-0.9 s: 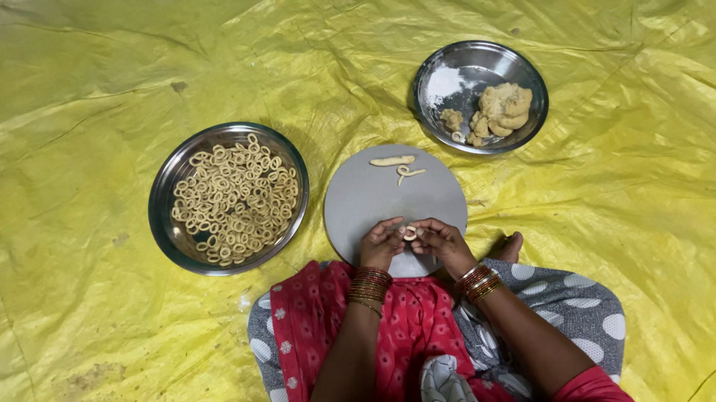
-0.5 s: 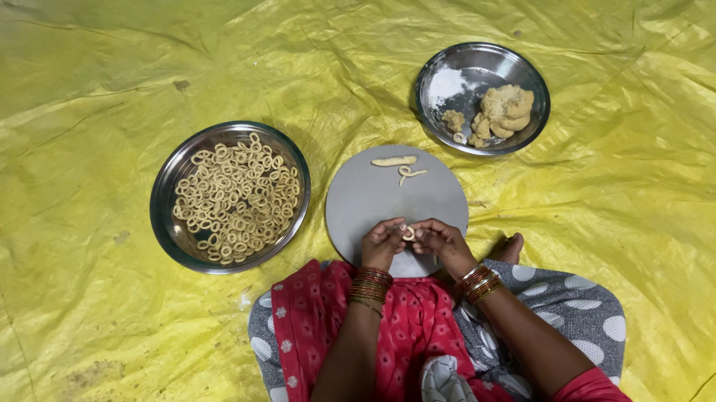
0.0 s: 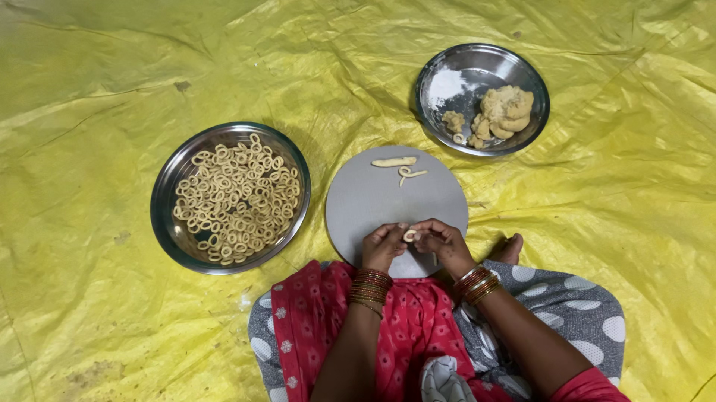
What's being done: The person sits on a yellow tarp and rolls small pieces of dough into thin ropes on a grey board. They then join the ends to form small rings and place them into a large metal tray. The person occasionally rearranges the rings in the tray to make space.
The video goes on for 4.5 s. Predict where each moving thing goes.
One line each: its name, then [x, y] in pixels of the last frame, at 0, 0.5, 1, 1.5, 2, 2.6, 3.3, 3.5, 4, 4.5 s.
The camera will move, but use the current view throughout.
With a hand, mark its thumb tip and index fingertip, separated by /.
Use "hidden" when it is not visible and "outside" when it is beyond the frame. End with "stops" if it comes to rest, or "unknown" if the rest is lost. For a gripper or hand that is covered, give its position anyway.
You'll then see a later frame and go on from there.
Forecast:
thin dough rope: hidden [413, 244] [416, 242] [414, 248] [414, 244] [413, 244] [420, 244] [420, 241] [419, 233] [408, 227]
left hand: [404, 227]/[406, 228] [393, 232]/[394, 224] [347, 234]/[327, 225] [269, 202]/[270, 192] [266, 202]/[262, 189] [260, 179]/[258, 180] [344, 196]/[332, 179] [399, 223]/[396, 209] [400, 240]/[399, 239] [401, 227]/[402, 219]
right hand: [422, 237]/[415, 229] [422, 244]/[423, 229] [428, 246]/[426, 234] [423, 250]/[420, 238] [424, 249]/[420, 237] [421, 251]/[417, 239] [435, 233]/[436, 223] [433, 242]/[444, 234] [439, 231]/[438, 229] [427, 233]/[418, 232]

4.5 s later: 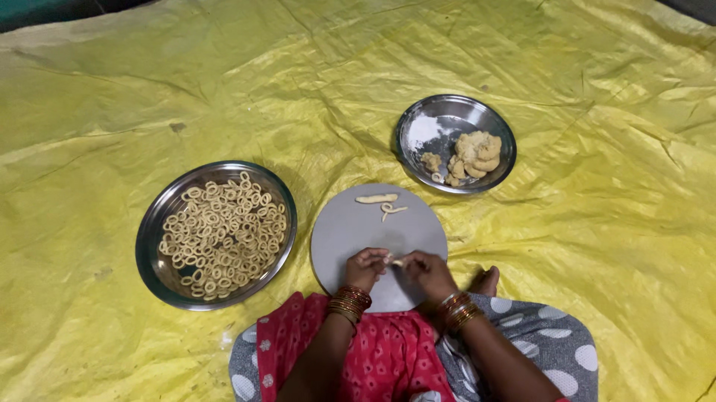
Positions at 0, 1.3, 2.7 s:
right hand: [411, 267]/[403, 266] [406, 260]/[405, 253] [411, 263]/[407, 251]

